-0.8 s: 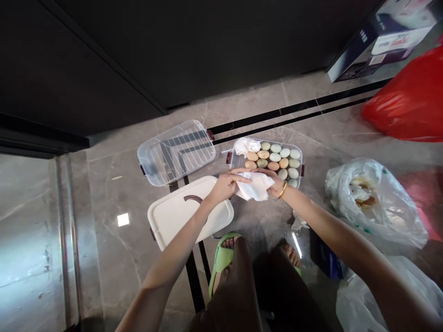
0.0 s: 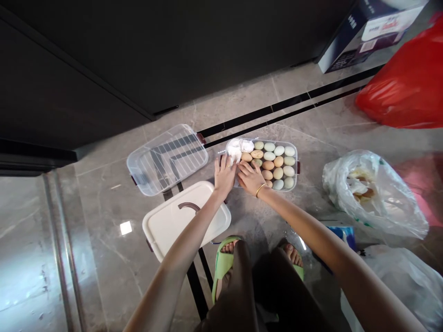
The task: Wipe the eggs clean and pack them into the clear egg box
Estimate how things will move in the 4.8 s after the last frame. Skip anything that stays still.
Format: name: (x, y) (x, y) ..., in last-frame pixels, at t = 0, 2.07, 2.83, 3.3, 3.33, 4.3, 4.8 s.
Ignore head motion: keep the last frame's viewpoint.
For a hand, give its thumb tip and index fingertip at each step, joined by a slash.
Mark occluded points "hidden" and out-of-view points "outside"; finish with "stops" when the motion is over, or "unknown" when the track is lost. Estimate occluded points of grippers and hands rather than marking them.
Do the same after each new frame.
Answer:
white paper tissue: hidden (304, 202) (242, 179) (238, 169) (239, 170) (238, 172) (232, 169)
left hand: (234, 170)/(237, 160) (299, 231)/(291, 197) (236, 171)/(235, 187) (237, 181)/(237, 178) (237, 181)/(236, 178) (234, 177)/(238, 163) (163, 212)/(152, 204)
right hand: (239, 179)/(236, 175) (311, 228)/(313, 217) (242, 179)/(242, 161) unknown

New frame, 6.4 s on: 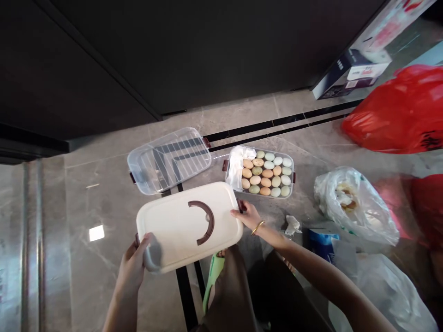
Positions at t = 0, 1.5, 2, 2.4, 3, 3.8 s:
white-lidded box with brown handle: (190, 226) (258, 170) stops
left hand: (152, 236)/(152, 234) (235, 162)/(233, 165) stops

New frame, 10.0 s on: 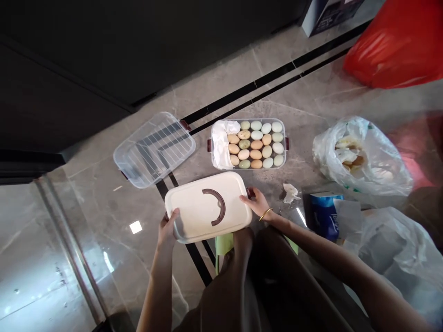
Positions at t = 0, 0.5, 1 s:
right hand: (240, 196)/(245, 193) (242, 194)/(248, 191) (249, 194)/(252, 189)

